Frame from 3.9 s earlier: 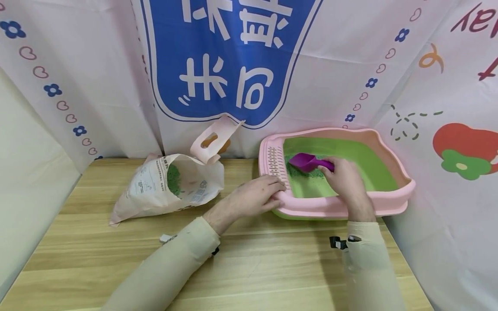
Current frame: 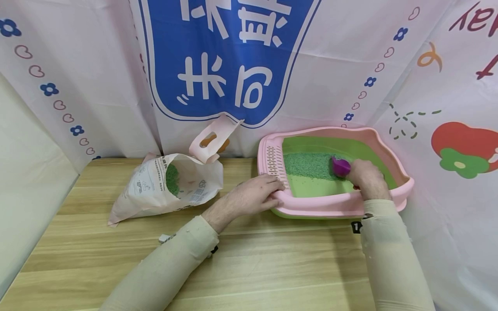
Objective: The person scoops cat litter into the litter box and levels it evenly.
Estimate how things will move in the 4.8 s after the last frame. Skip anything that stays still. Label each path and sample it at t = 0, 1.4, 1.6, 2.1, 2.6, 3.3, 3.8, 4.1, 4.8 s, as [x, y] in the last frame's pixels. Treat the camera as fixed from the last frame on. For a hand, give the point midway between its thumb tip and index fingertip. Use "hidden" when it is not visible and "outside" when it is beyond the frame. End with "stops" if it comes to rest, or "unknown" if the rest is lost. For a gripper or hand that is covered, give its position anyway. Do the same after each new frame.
purple plastic scoop: hidden [349, 167] [352, 168] [349, 170] [337, 163] [320, 157] [320, 157] [320, 158] [312, 156]

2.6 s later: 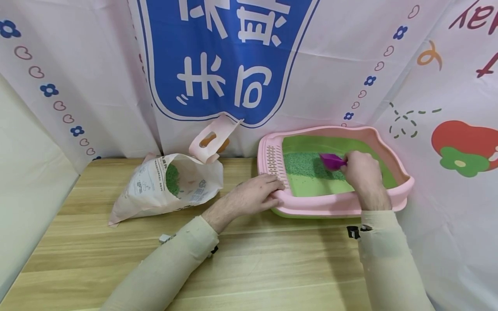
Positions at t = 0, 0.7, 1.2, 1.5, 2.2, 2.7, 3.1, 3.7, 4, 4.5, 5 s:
purple plastic scoop: [337, 162] [320, 157] [320, 157] [320, 157] [313, 155] [303, 151] [297, 148] [280, 149] [271, 150] [255, 157] [245, 168]
left hand: [277, 195] [277, 196] [275, 195] [269, 191] [238, 176] [215, 168] [193, 161] [169, 154] [163, 153] [154, 148] [153, 148]
right hand: [336, 166] [319, 163] [320, 163] [319, 163] [313, 164] [306, 162] [300, 160] [282, 160] [273, 161] [256, 168] [245, 177]

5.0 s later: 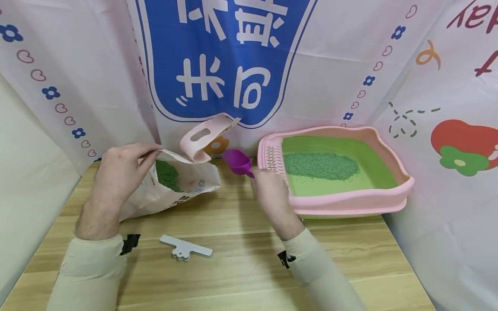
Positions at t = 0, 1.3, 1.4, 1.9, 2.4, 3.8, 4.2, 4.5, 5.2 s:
purple plastic scoop: [244, 168] [236, 179] [236, 179] [235, 186] stops
cat litter bag: [168, 183] [168, 183] [168, 184] [168, 183] [165, 183] [172, 179] [171, 178] [171, 176] [170, 169]
left hand: [153, 149] [155, 150] [155, 150] [155, 150] [151, 150] [150, 137] [147, 136] [147, 137] [132, 137]
right hand: [245, 177] [234, 195] [234, 195] [222, 187] [215, 169] [193, 172] [189, 171] [195, 163] [201, 140]

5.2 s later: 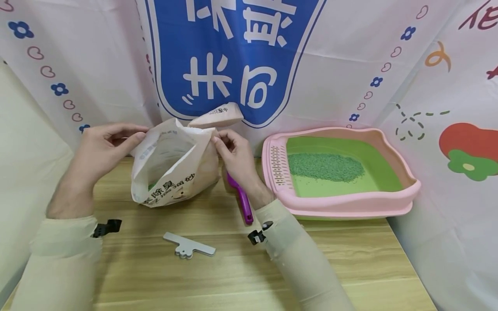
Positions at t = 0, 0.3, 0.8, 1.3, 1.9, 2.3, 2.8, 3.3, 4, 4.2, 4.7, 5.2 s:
left hand: [138, 134] [128, 145] [125, 168] [105, 158] [103, 151] [105, 149] [100, 150] [115, 151] [151, 173] [150, 172] [147, 168] [139, 158]
right hand: [206, 139] [211, 134] [212, 134] [222, 134] [226, 135] [225, 141] [216, 151] [217, 150] [221, 147] [217, 144] [209, 160] [208, 160]

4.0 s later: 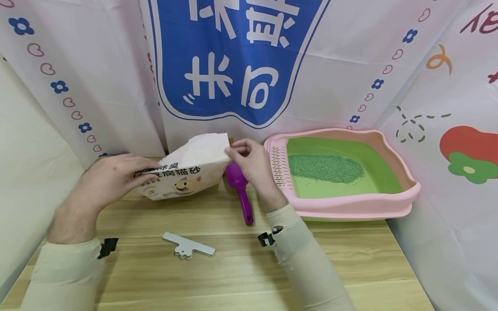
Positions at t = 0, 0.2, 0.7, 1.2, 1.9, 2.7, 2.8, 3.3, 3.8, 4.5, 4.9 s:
cat litter bag: [181, 169] [181, 169] [180, 171] [178, 173] [179, 174] [178, 174] [179, 174] [175, 172] [174, 174] stops
left hand: [152, 173] [150, 172] [147, 167] [139, 158] [150, 156] [177, 169] [182, 174] [196, 211] [192, 241] [184, 255] [184, 248]
right hand: [222, 147] [218, 145] [209, 160] stops

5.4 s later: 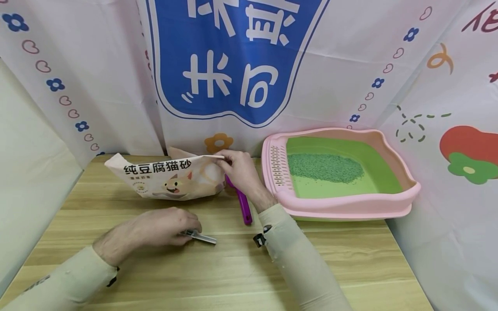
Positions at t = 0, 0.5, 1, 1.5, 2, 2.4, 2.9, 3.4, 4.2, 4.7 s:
cat litter bag: [171, 176] [171, 176] [171, 175] [174, 177] [172, 177] [173, 177] [174, 177] [177, 177] [175, 180] [176, 187]
white bag clip: [193, 235] [188, 216] [177, 191] [166, 168] [150, 151] [150, 158] [158, 162] [165, 167] [160, 182] [158, 200]
left hand: [188, 238] [185, 217] [170, 190] [155, 167] [137, 149] [132, 150] [140, 156] [152, 159] [147, 176] [145, 202]
right hand: [206, 159] [205, 159] [207, 158] [206, 158] [206, 158] [205, 158] [206, 158] [207, 158] [201, 180] [199, 194]

